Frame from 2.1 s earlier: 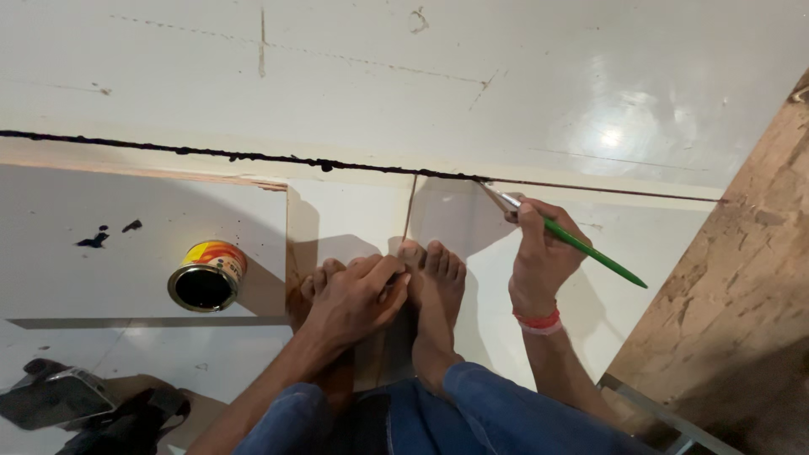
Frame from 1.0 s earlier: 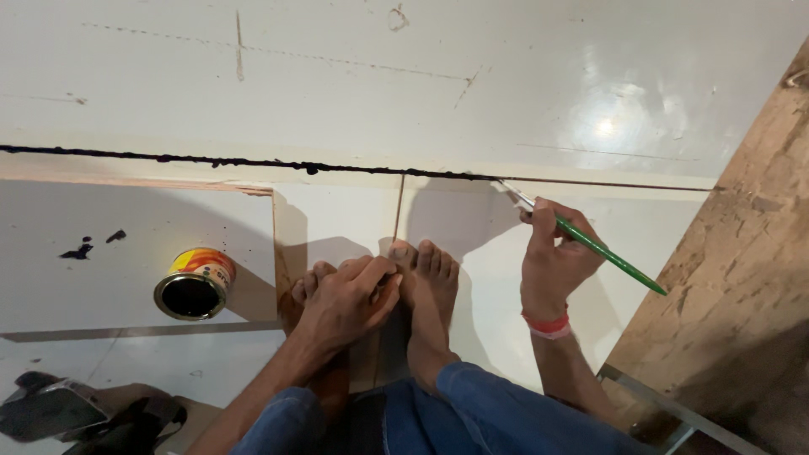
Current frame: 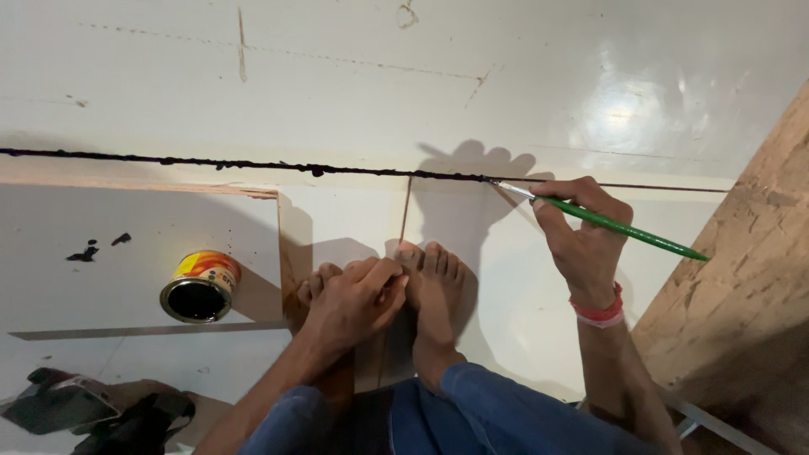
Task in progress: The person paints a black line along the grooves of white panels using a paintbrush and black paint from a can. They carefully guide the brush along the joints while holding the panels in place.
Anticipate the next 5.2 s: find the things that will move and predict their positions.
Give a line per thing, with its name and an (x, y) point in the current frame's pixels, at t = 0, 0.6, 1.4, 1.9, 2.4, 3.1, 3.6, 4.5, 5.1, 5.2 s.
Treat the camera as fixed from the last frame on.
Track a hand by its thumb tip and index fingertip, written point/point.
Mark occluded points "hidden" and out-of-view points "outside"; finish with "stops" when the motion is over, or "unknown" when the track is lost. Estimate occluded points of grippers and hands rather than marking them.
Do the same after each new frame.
green-handled paintbrush: (597, 219) (615, 219) (622, 222) (613, 234) (621, 239) (598, 246) (594, 249) (592, 249) (591, 251) (579, 251)
right hand: (542, 202)/(538, 188) (554, 200)/(546, 187) (560, 202)/(553, 192) (555, 209)/(550, 195) (565, 207)/(561, 198) (549, 215)/(550, 203) (549, 215)/(549, 202) (549, 212)/(549, 202) (552, 212)/(553, 205) (536, 220)/(540, 209)

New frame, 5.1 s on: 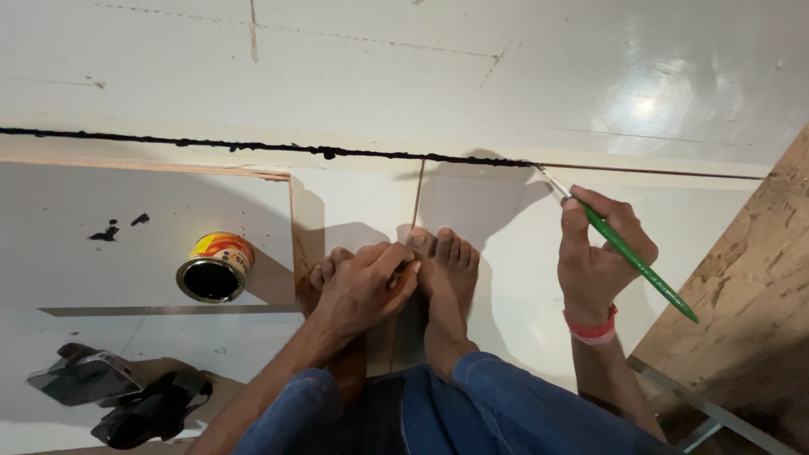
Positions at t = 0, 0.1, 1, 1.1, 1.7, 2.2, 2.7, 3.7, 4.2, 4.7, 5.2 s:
green-handled paintbrush: (616, 241) (602, 241) (290, 370) (291, 365) (304, 357) (366, 264) (612, 222) (626, 212) (645, 219) (588, 240) (613, 240)
left hand: (414, 272)/(402, 265) (415, 271)/(404, 264) (409, 285)/(411, 267) (409, 286)/(410, 268) (402, 287)/(405, 268) (407, 284)/(406, 261) (408, 272)/(397, 266) stops
right hand: (575, 199)/(577, 192) (557, 208)/(562, 195) (255, 351)/(231, 338) (247, 347)/(229, 324) (267, 340)/(246, 320) (342, 276)/(318, 273) (597, 217)/(584, 213) (595, 197)/(595, 182) (605, 196)/(604, 183) (555, 203)/(556, 192) (583, 203)/(584, 188)

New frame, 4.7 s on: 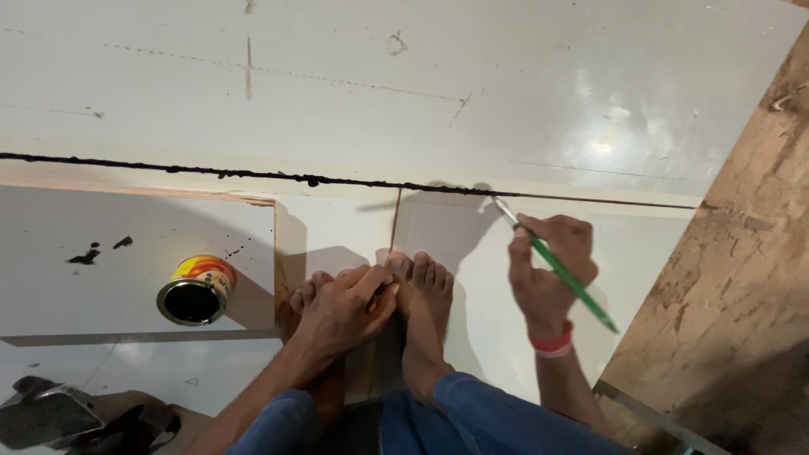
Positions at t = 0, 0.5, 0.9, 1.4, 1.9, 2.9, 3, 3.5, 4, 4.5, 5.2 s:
green-handled paintbrush: (552, 260) (573, 260) (569, 258) (551, 260) (545, 255) (552, 260) (559, 262) (541, 261) (574, 264) (522, 256) (458, 296)
left hand: (392, 293)/(382, 287) (393, 293)/(382, 287) (393, 294)/(380, 287) (393, 294)/(382, 287) (393, 294)/(381, 288) (393, 295)/(380, 289) (393, 295)/(380, 290) (393, 294)/(386, 283) (394, 293)/(383, 285) (394, 292)/(381, 288) (385, 320)/(376, 311)
right hand: (522, 228)/(523, 218) (547, 227)/(546, 215) (534, 224)/(532, 212) (519, 231)/(519, 219) (510, 228)/(512, 215) (522, 230)/(524, 222) (528, 229)/(531, 220) (515, 232)/(517, 222) (556, 230)/(557, 222) (489, 226)/(492, 214) (402, 285)/(406, 270)

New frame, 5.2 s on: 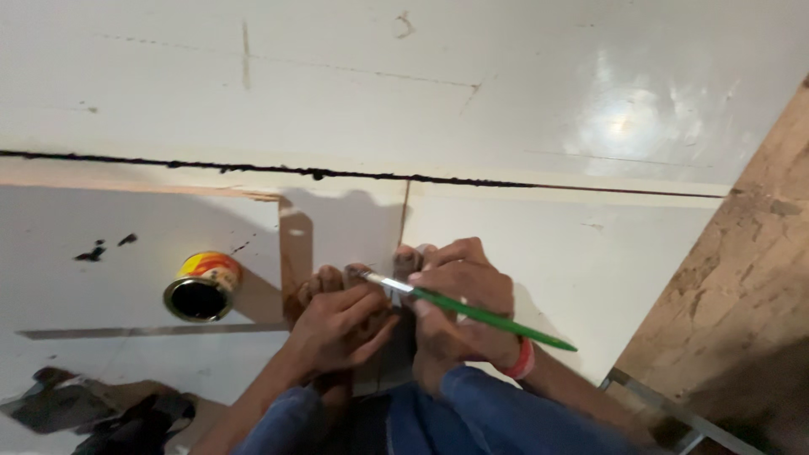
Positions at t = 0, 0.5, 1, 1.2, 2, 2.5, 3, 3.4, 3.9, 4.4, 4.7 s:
green-handled paintbrush: (463, 308) (271, 393) (261, 387) (266, 383) (334, 286) (586, 249) (621, 240) (625, 236) (621, 235) (643, 240) (659, 247)
left hand: (390, 324)/(380, 315) (389, 318)/(388, 286) (385, 322)/(386, 288) (384, 323)/(384, 288) (378, 318)/(374, 276) (383, 308)/(378, 297) stops
right hand: (406, 295)/(410, 282) (228, 384)/(213, 363) (214, 375)/(204, 352) (219, 373)/(208, 346) (315, 303)/(293, 301) (586, 249)/(573, 241) (616, 230)/(601, 225) (614, 225)/(602, 220) (608, 221)/(596, 219) (617, 219)/(607, 218) (625, 223)/(617, 217)

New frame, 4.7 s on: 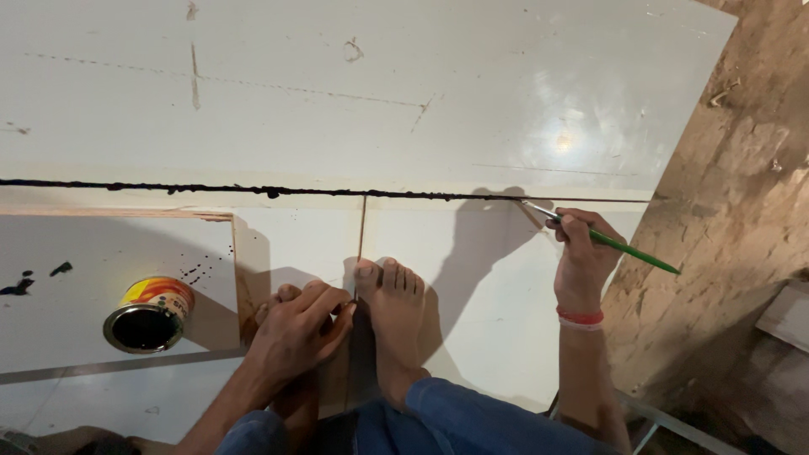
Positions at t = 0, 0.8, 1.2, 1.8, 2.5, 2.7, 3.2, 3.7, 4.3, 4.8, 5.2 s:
green-handled paintbrush: (599, 236) (580, 244) (573, 230) (580, 234) (573, 230) (568, 227) (583, 222) (615, 216) (585, 246) (551, 266) (538, 267)
right hand: (568, 217)/(561, 212) (544, 217)/(543, 209) (531, 213)/(530, 206) (531, 211)/(529, 205) (527, 211)/(525, 202) (526, 210)/(521, 202) (535, 208)/(533, 200) (563, 204)/(559, 197) (552, 220)/(550, 213) (531, 234)/(534, 225) (517, 235)/(518, 227)

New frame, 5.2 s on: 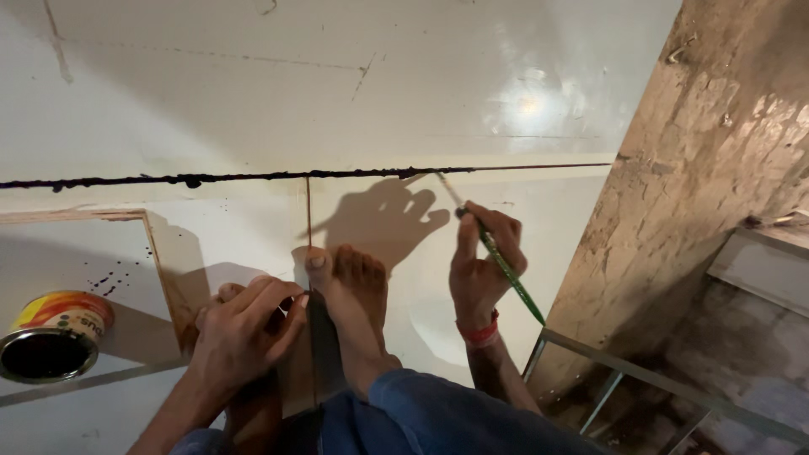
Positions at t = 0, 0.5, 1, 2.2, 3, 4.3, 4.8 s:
green-handled paintbrush: (490, 246) (490, 244) (531, 235) (560, 217) (555, 210) (274, 406) outside
left hand: (303, 304)/(294, 295) (302, 300)/(295, 288) (303, 308)/(294, 299) (295, 310)/(287, 301) (294, 312)/(285, 304) (284, 317)/(274, 311) (287, 319)/(278, 306)
right hand: (468, 214)/(468, 205) (472, 219)/(472, 209) (502, 205)/(502, 199) (527, 186)/(526, 184) (512, 187)/(507, 184) (193, 427)/(191, 383) outside/(17, 447)

